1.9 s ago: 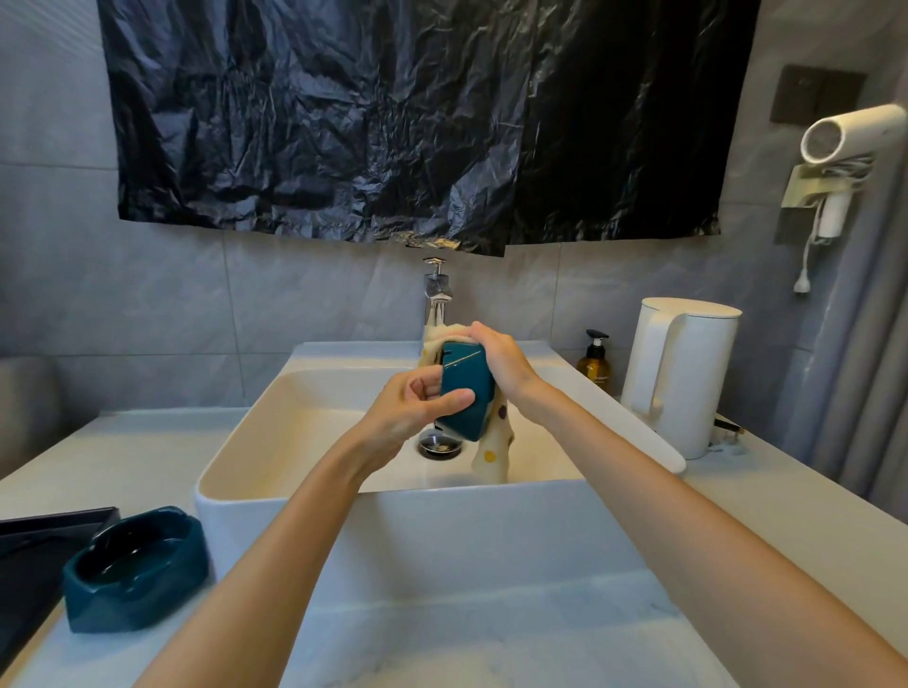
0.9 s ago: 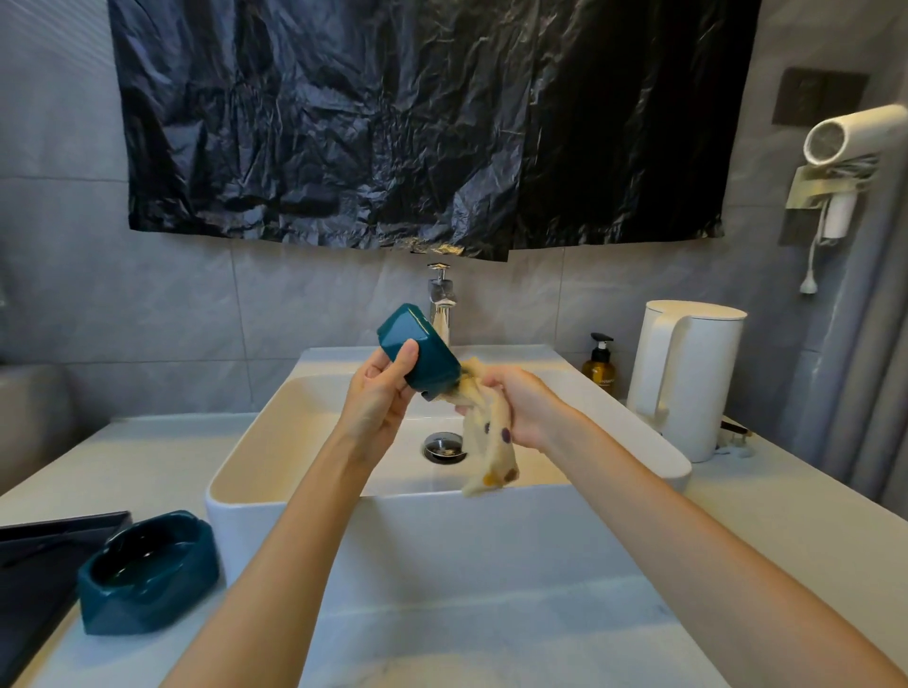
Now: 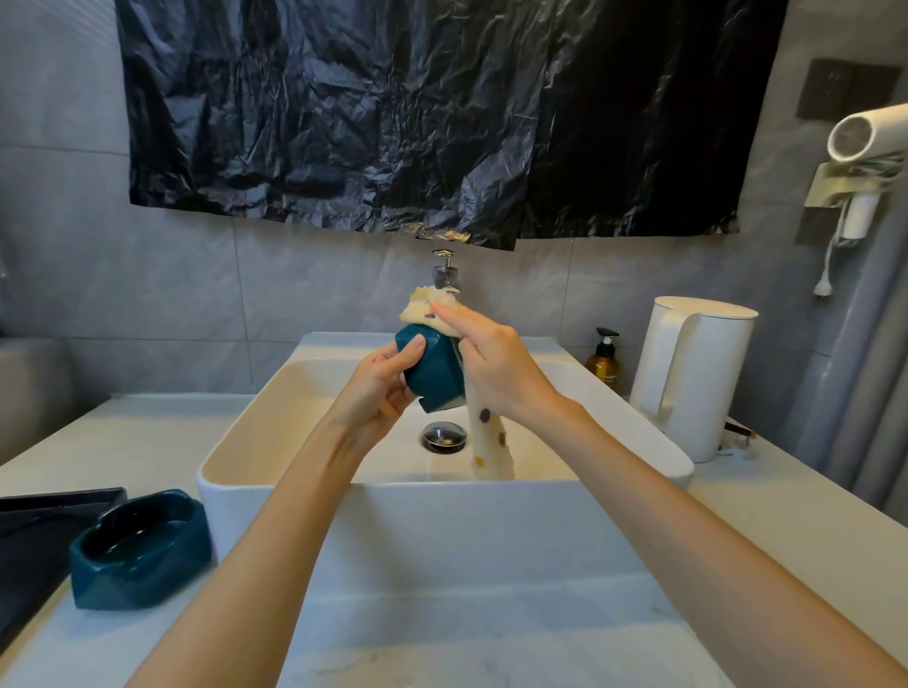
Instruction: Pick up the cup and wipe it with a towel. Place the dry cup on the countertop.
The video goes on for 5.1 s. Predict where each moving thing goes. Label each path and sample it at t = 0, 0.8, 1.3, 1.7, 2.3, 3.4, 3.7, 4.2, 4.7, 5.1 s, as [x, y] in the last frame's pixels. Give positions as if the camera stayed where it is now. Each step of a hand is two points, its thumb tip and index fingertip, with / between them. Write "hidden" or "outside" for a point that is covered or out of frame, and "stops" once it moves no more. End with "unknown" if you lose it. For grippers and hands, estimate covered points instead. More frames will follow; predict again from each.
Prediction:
teal faceted ceramic cup: [431, 366] [433, 362] [419, 345] [408, 340] [395, 345] [423, 352] [418, 348] [527, 352] [647, 394] [605, 387]
cream polka-dot towel: [485, 423] [497, 406] [493, 417] [461, 413] [439, 407] [469, 408] [494, 398] [687, 387] [756, 569] [756, 569]
left hand: [425, 338]/[444, 335] [414, 334]/[431, 331] [390, 322]/[407, 319] [377, 322]/[395, 317] [383, 325]/[396, 318] [409, 326]/[423, 320] [403, 323]/[415, 317] [536, 340]/[542, 328] [659, 422]/[648, 420] [587, 431]/[592, 433]
right hand: [466, 328]/[435, 298] [473, 324]/[442, 301] [485, 352]/[453, 346] [461, 361]/[432, 359] [435, 374]/[418, 319] [457, 328]/[433, 303] [480, 327]/[442, 324] [709, 334]/[674, 325] [719, 454]/[700, 432] [614, 347]/[609, 369]

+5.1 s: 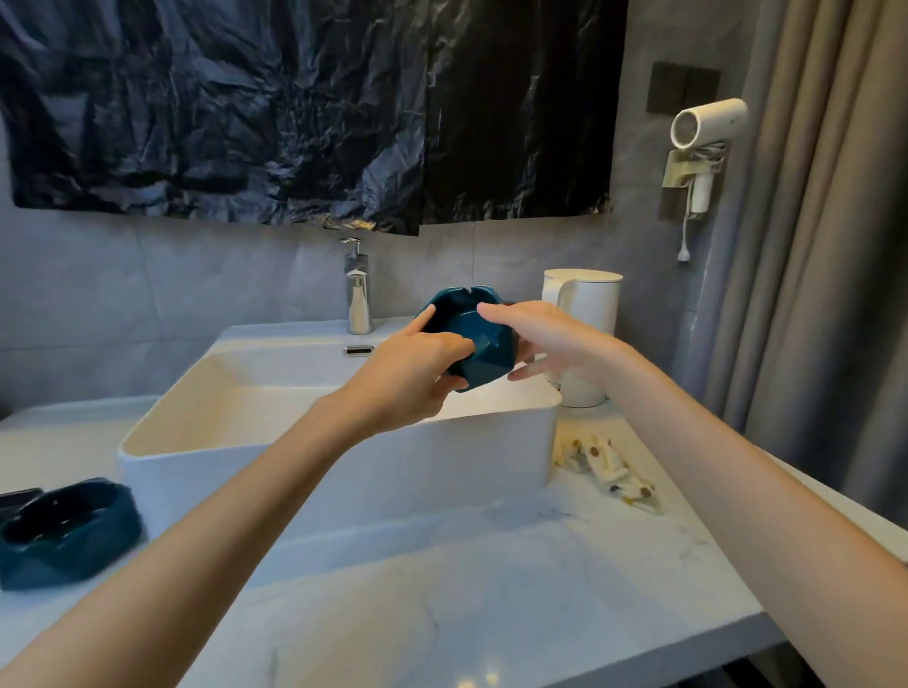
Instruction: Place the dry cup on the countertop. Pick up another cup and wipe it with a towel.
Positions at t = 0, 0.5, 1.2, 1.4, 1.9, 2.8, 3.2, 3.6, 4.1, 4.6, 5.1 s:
teal faceted ceramic cup: [471, 336] [201, 408] outside outside outside outside outside [51, 547] [74, 527] stops
teal faceted ceramic cup: [67, 532] [67, 532] [67, 532] [67, 532] [67, 532] [5, 499] [89, 335] [260, 332] [296, 307] [327, 326] [380, 344]
left hand: [459, 372]/[461, 372] [221, 460]/[153, 338] outside outside outside outside [50, 638]/outside [98, 568]/[20, 497] [94, 468]/[97, 388] [291, 279]/[319, 319] [368, 344]/[360, 344]
right hand: [475, 303]/[478, 323] [257, 359]/[244, 386] [47, 603]/[73, 621] [41, 614]/[67, 632] [33, 565]/[38, 554] [16, 537]/[33, 508] [57, 365]/[93, 343] [265, 300]/[264, 314] [330, 281]/[309, 289] [323, 352]/[334, 348] [426, 335]/[419, 312]

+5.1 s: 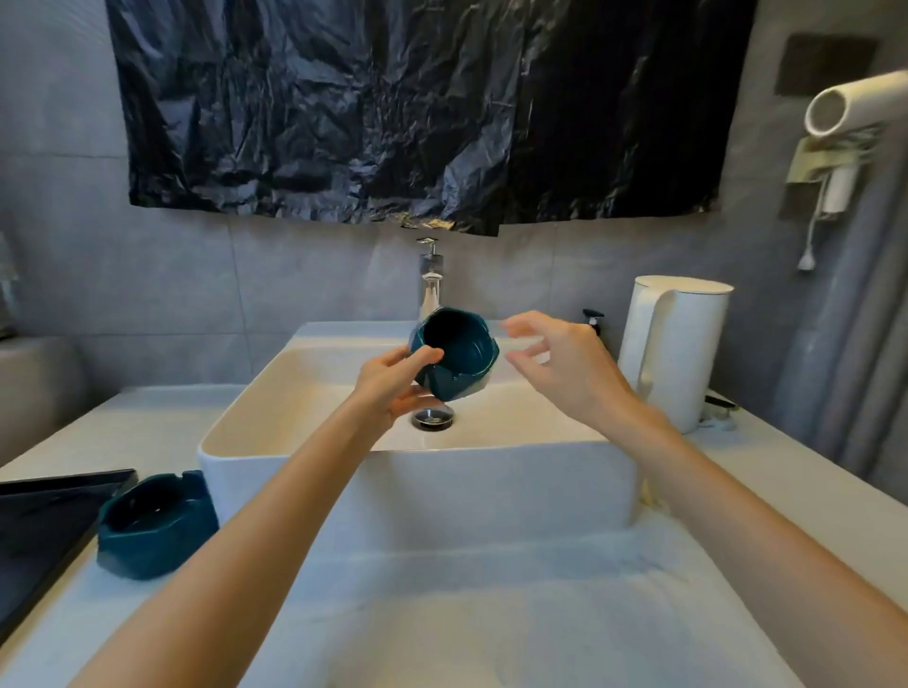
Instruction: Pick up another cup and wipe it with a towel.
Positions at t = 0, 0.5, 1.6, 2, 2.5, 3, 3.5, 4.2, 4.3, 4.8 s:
teal faceted ceramic cup: [454, 353] [479, 373] [429, 365] [422, 369] [419, 365] [425, 365] [416, 366] [411, 369] [417, 370] [421, 374]
cream polka-dot towel: [650, 494] [673, 492] [434, 351] [450, 405] [435, 389] [435, 389] [438, 383] [440, 357] [460, 335] [443, 357]
left hand: [443, 354]/[433, 352] [473, 370]/[457, 363] [418, 363]/[412, 355] [419, 371]/[411, 362] [416, 359]/[413, 351] [415, 355]/[416, 356] [405, 360]/[401, 355] [401, 362]/[396, 358] [400, 364]/[394, 356] [408, 362]/[402, 354]
right hand: [508, 349]/[501, 323] [669, 515]/[668, 486] [432, 369]/[407, 359] [433, 373]/[434, 380] [415, 353]/[410, 343] [415, 358]/[402, 355] [433, 362]/[431, 357] [460, 314]/[451, 320] [485, 272]/[478, 277] [425, 313]/[423, 317]

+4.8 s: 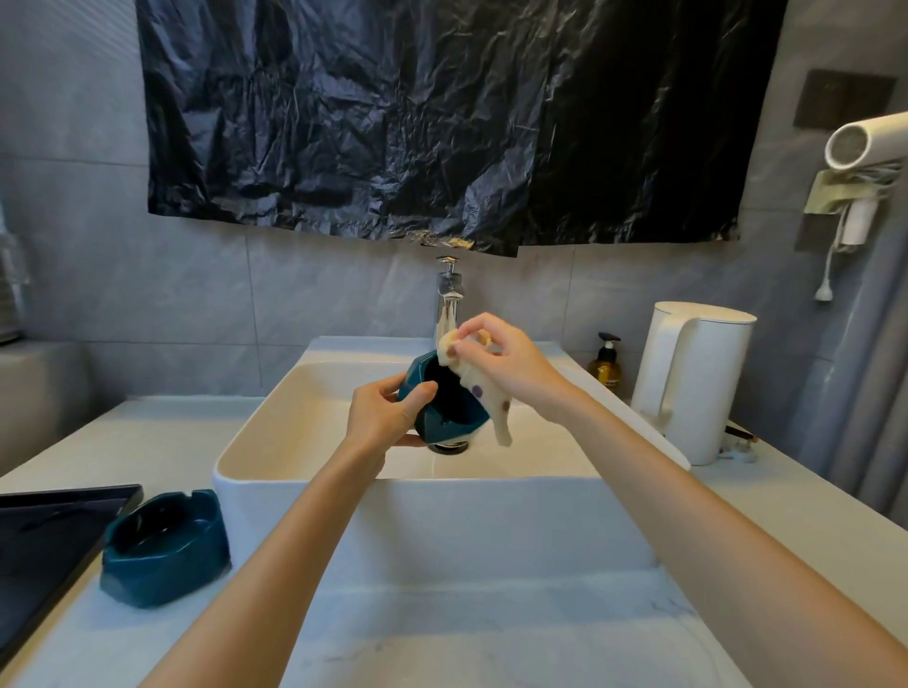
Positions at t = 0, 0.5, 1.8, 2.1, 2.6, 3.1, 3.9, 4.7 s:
teal faceted ceramic cup: [444, 397] [443, 400] [435, 387] [435, 380] [423, 381] [437, 387] [412, 365] [431, 365]
cream polka-dot towel: [481, 386] [481, 409] [467, 416] [526, 381] [458, 373] [470, 392] [438, 391] [455, 391]
left hand: [432, 385]/[425, 375] [442, 395]/[435, 374] [424, 384]/[418, 370] [414, 376]/[408, 363] [414, 375]/[407, 365] [434, 385]/[424, 361] [405, 373]/[403, 369] [426, 372]/[419, 349]
right hand: [453, 335]/[451, 339] [458, 358]/[459, 346] [471, 377]/[470, 375] [524, 325]/[547, 330] [454, 357]/[463, 359] [469, 387]/[468, 390] [450, 374]/[449, 384] [461, 371]/[473, 372]

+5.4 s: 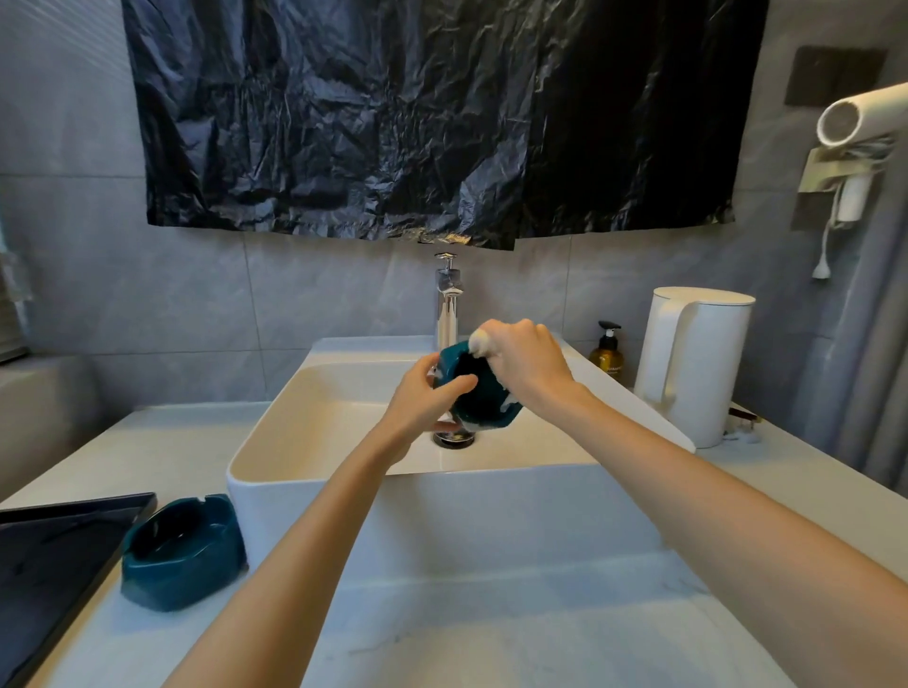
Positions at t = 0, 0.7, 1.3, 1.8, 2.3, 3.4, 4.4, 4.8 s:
teal faceted ceramic cup: [478, 386] [457, 385] [441, 386] [423, 374] [435, 363] [440, 348] [438, 397] [438, 387]
cream polka-dot towel: [482, 345] [479, 371] [474, 376] [456, 372] [470, 393] [463, 379] [465, 386] [459, 378]
left hand: [472, 380]/[458, 359] [447, 390]/[440, 373] [433, 386]/[425, 378] [418, 380]/[408, 377] [431, 381]/[417, 366] [435, 366]/[414, 349] [426, 385]/[426, 376] [420, 381]/[419, 368]
right hand: [492, 340]/[482, 332] [486, 349]/[481, 351] [473, 382]/[465, 364] [460, 344]/[459, 366] [462, 347]/[482, 377] [473, 356]/[470, 348] [476, 381]/[461, 367] [467, 356]/[459, 347]

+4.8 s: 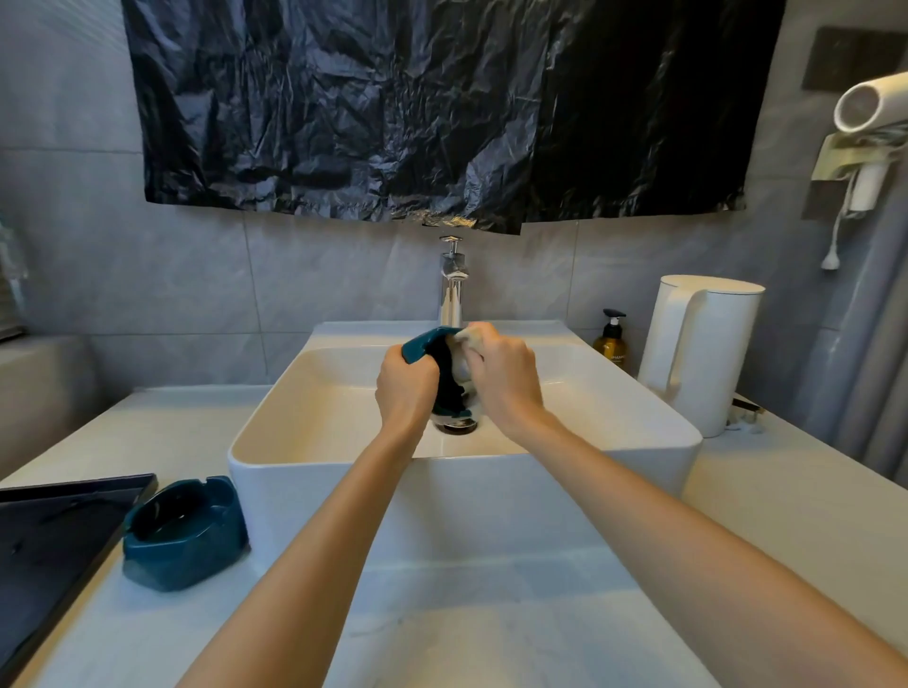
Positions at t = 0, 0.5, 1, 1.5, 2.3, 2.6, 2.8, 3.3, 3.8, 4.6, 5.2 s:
teal faceted ceramic cup: [443, 372] [430, 348] [451, 365] [471, 373] [509, 343] [498, 344] [481, 342] [455, 372] [458, 385] [478, 381] [494, 376]
cream polka-dot towel: [464, 363] [449, 392] [527, 347] [520, 421] [539, 324] [519, 331] [512, 338] [465, 336] [460, 348] [508, 374] [517, 405]
left hand: [424, 365]/[423, 353] [410, 357]/[407, 342] [418, 356]/[427, 343] [450, 351]/[456, 346] [482, 317]/[500, 333] [482, 325]/[490, 331] [471, 323]/[474, 327] [464, 353]/[460, 355] [466, 373]/[462, 370] [480, 383]/[466, 384] [492, 391]/[493, 374]
right hand: [472, 341]/[465, 331] [458, 377]/[455, 374] [525, 305]/[536, 303] [480, 358]/[492, 353] [512, 346]/[536, 314] [497, 355]/[518, 318] [472, 367]/[504, 325] [473, 350]/[460, 333] [479, 344]/[458, 332] [503, 332]/[481, 332] [493, 333]/[477, 360]

